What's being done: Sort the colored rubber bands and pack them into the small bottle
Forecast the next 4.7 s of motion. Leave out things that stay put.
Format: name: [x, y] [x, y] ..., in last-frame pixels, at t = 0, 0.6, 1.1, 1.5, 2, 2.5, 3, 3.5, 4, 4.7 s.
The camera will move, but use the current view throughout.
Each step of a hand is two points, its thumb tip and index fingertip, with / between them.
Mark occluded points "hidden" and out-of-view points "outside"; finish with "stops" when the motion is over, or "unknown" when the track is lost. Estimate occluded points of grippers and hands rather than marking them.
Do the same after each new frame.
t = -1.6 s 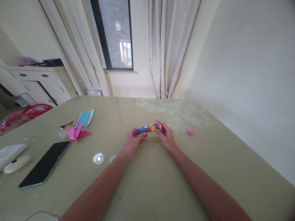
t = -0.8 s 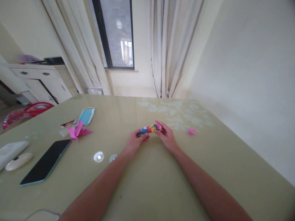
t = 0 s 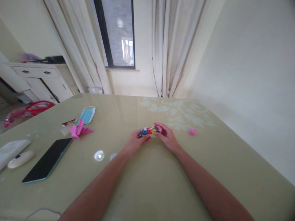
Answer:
small clear bottle of rubber bands: [150, 130] [149, 130] [151, 129] [152, 129] [150, 130] [153, 129] [155, 126] [155, 127] [153, 128] [153, 128]
left hand: [152, 135]/[150, 132] [150, 134]/[147, 131] [150, 131]/[143, 129] [150, 131]/[149, 130] [151, 131]/[145, 132] [147, 132]/[143, 130] [146, 131]/[143, 130] [150, 132]/[144, 130] [153, 134]/[151, 129] [151, 133]/[149, 130]
right hand: [154, 133]/[154, 124] [154, 132]/[154, 122] [156, 132]/[159, 120] [156, 132]/[158, 124] [156, 132]/[157, 123] [159, 129]/[161, 122] [162, 127]/[164, 120] [161, 128]/[162, 121] [159, 129]/[160, 121] [158, 130]/[159, 122]

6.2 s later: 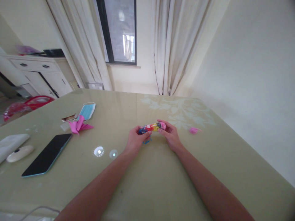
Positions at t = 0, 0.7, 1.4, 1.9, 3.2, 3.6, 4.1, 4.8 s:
left hand: [154, 131]/[147, 130] [152, 130]/[144, 128] [152, 130]/[146, 127] [154, 130]/[148, 130] [152, 128]/[150, 126] [151, 129]/[145, 128] [154, 128]/[152, 127] [150, 126]/[142, 127]
right hand: [157, 129]/[158, 121] [158, 129]/[159, 120] [160, 126]/[162, 119] [158, 129]/[159, 120] [158, 127]/[159, 120] [159, 126]/[162, 119] [160, 127]/[161, 119] [163, 125]/[166, 117]

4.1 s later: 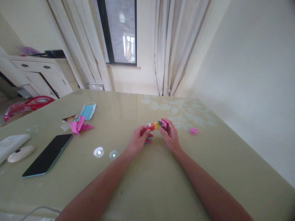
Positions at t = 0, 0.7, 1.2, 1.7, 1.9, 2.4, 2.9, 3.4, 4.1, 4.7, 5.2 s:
bunch of colored rubber bands: [153, 126] [155, 126] [156, 126] [154, 127] [153, 127] [152, 129] [152, 129] [152, 128] [151, 129] [149, 131] [146, 133]
left hand: [154, 129]/[152, 127] [150, 127]/[142, 127] [152, 128]/[146, 129] [154, 130]/[153, 128] [154, 130]/[151, 128] [157, 132]/[154, 130] [156, 132]/[152, 132] [154, 130]/[149, 131] [156, 132]/[152, 132] [155, 130]/[150, 130] [154, 130]/[146, 131]

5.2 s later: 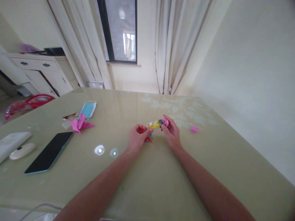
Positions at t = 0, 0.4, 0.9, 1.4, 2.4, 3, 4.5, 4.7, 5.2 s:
small clear bottle of rubber bands: [156, 124] [158, 123] [156, 126] [155, 125] [158, 122] [159, 120] [162, 121] [163, 120] [159, 123]
bunch of colored rubber bands: [147, 131] [147, 131] [149, 132] [149, 139] stops
left hand: [154, 128]/[147, 130] [155, 128]/[147, 127] [158, 131]/[157, 126] [156, 129]/[151, 128] [155, 128]/[150, 128] [153, 127]/[149, 123] [157, 131]/[153, 126] [158, 133]/[155, 127] [155, 130]/[155, 122]
right hand: [162, 124]/[163, 115] [164, 123]/[165, 115] [163, 125]/[162, 115] [163, 124]/[162, 115] [165, 123]/[168, 112] [165, 121]/[168, 110] [163, 123]/[173, 108] [161, 124]/[165, 116] [156, 128]/[159, 118]

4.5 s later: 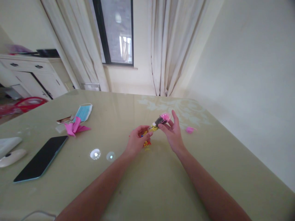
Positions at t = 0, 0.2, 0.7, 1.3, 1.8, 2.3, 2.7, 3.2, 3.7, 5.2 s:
small clear bottle of rubber bands: [158, 123] [159, 121] [156, 124] [141, 120] [141, 121] [143, 121] [142, 121] [142, 121] [144, 123] [144, 123]
left hand: [154, 132]/[150, 128] [154, 134]/[151, 128] [152, 131]/[152, 124] [143, 123]/[141, 122] [141, 122]/[141, 121] [143, 124]/[143, 122] [142, 123]/[142, 122] [143, 124]/[142, 122] [145, 125]/[143, 122] [145, 126]/[144, 123]
right hand: [159, 124]/[169, 110] [157, 125]/[161, 117] [153, 129]/[155, 119] [150, 132]/[152, 125] [150, 131]/[149, 129] [154, 130]/[154, 135] [153, 129]/[152, 133] [152, 130]/[152, 134] [154, 130]/[151, 130] [154, 130]/[153, 134]

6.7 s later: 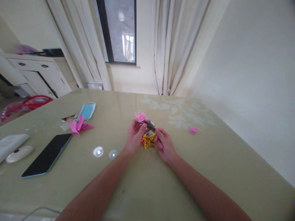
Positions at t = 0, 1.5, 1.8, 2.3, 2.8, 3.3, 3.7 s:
right hand: [156, 130]/[155, 131] [151, 133]/[151, 129] stops

